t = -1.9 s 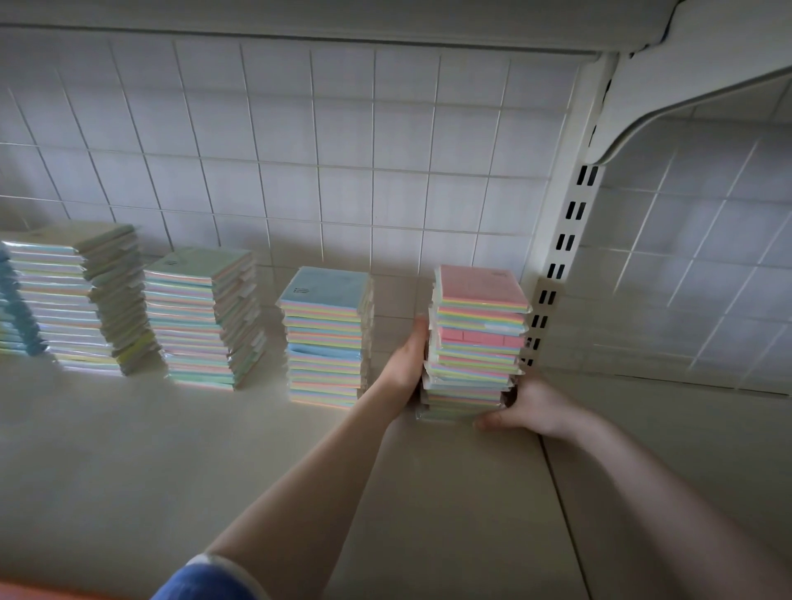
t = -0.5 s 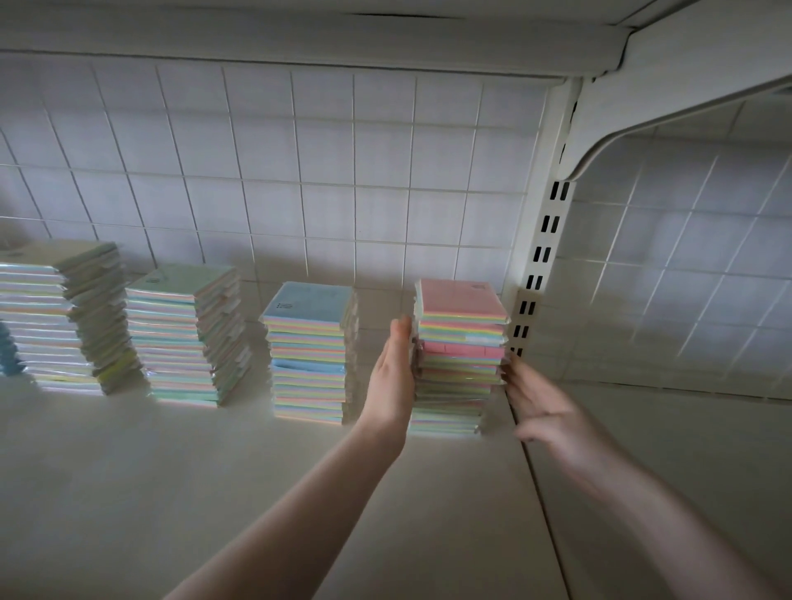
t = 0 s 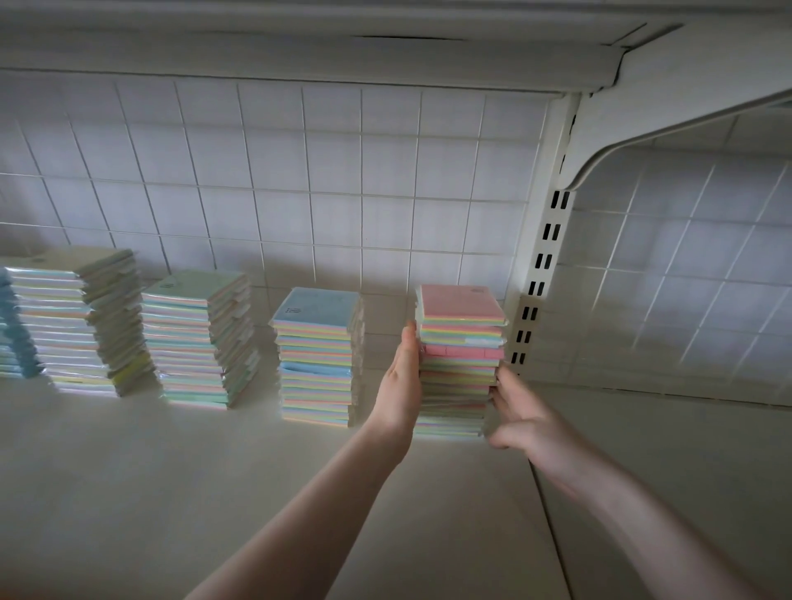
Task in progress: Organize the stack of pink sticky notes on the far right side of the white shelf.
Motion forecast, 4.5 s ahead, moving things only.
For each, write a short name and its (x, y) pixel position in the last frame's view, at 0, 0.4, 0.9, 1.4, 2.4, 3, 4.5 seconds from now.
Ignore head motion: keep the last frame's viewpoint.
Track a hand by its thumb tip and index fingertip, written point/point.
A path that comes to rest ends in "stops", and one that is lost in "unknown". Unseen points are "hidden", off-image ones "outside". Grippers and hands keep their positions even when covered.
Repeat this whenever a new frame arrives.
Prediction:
left hand: (409, 325)/(442, 335) (406, 323)/(428, 339) (406, 328)/(442, 340) (408, 307)/(417, 293) (421, 283)/(422, 279) (400, 279)/(414, 279) (403, 292)/(446, 302)
right hand: (491, 448)/(455, 365) (495, 455)/(463, 373) (481, 455)/(448, 382) (489, 417)/(461, 333) (484, 395)/(473, 301) (480, 367)/(488, 311) (504, 285)/(479, 295)

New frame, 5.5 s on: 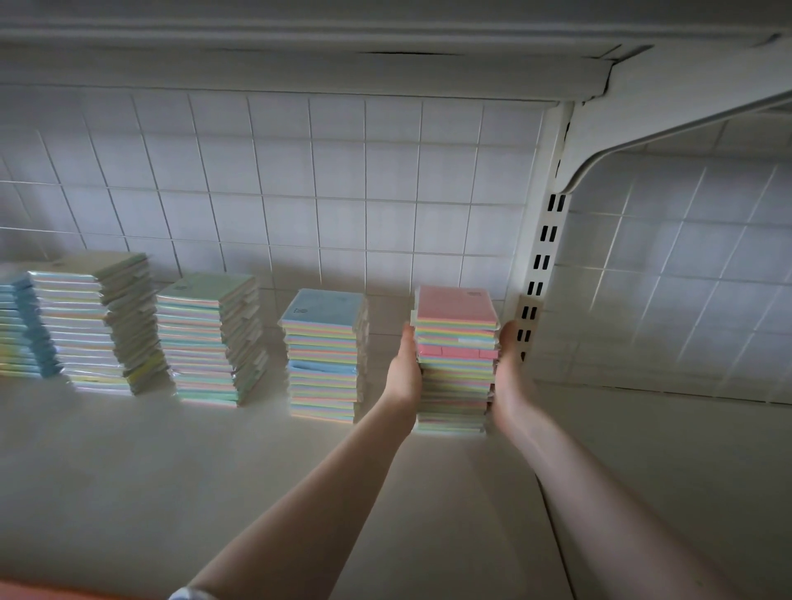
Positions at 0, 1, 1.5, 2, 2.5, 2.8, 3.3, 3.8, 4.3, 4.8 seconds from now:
left hand: (411, 325)/(443, 342) (421, 317)/(453, 332) (432, 285)/(459, 308) (418, 290)/(451, 304) (398, 331)/(438, 343) (408, 334)/(443, 344) (417, 338)/(446, 348) (414, 332)/(449, 350) (435, 275)/(443, 297) (412, 282)/(421, 307)
right hand: (511, 321)/(463, 348) (511, 322)/(493, 361) (512, 287)/(469, 317) (495, 289)/(461, 316) (513, 333)/(482, 375) (500, 324)/(456, 353) (505, 337)/(487, 385) (495, 343)/(481, 385) (496, 278)/(472, 303) (521, 281)/(485, 317)

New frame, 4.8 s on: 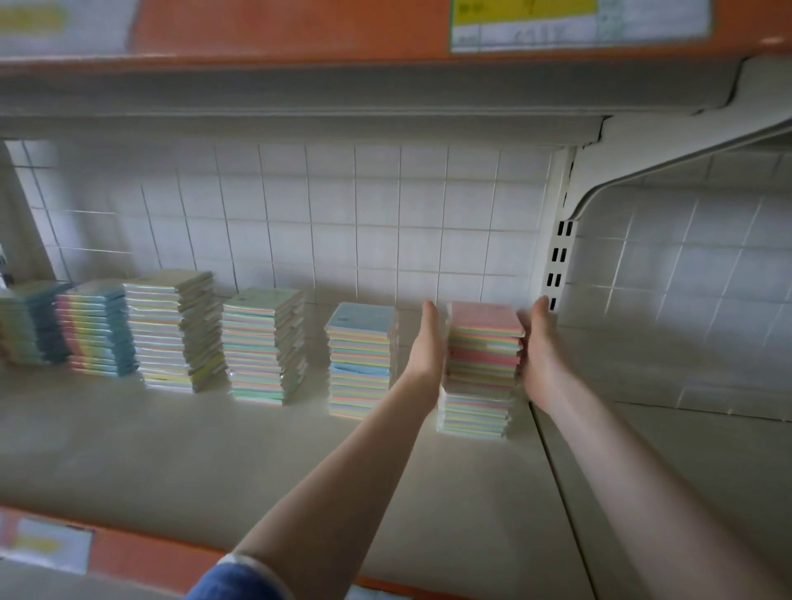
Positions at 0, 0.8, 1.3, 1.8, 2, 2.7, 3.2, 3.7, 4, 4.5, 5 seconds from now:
left hand: (439, 294)/(446, 319) (443, 346)/(455, 363) (424, 408)/(441, 424) (312, 420)/(320, 391) (296, 405)/(304, 381) (325, 355)/(342, 308) (327, 356)/(355, 310) (309, 382)/(332, 371) (311, 399)/(357, 356) (313, 373)/(328, 325) (321, 375)/(358, 320)
right hand: (535, 295)/(504, 328) (529, 344)/(492, 372) (530, 401)/(517, 407) (437, 429)/(432, 403) (413, 407)/(400, 391) (405, 367)/(405, 320) (406, 367)/(400, 322) (407, 393)/(391, 379) (401, 391)/(386, 362) (398, 381)/(403, 326) (401, 369)/(387, 324)

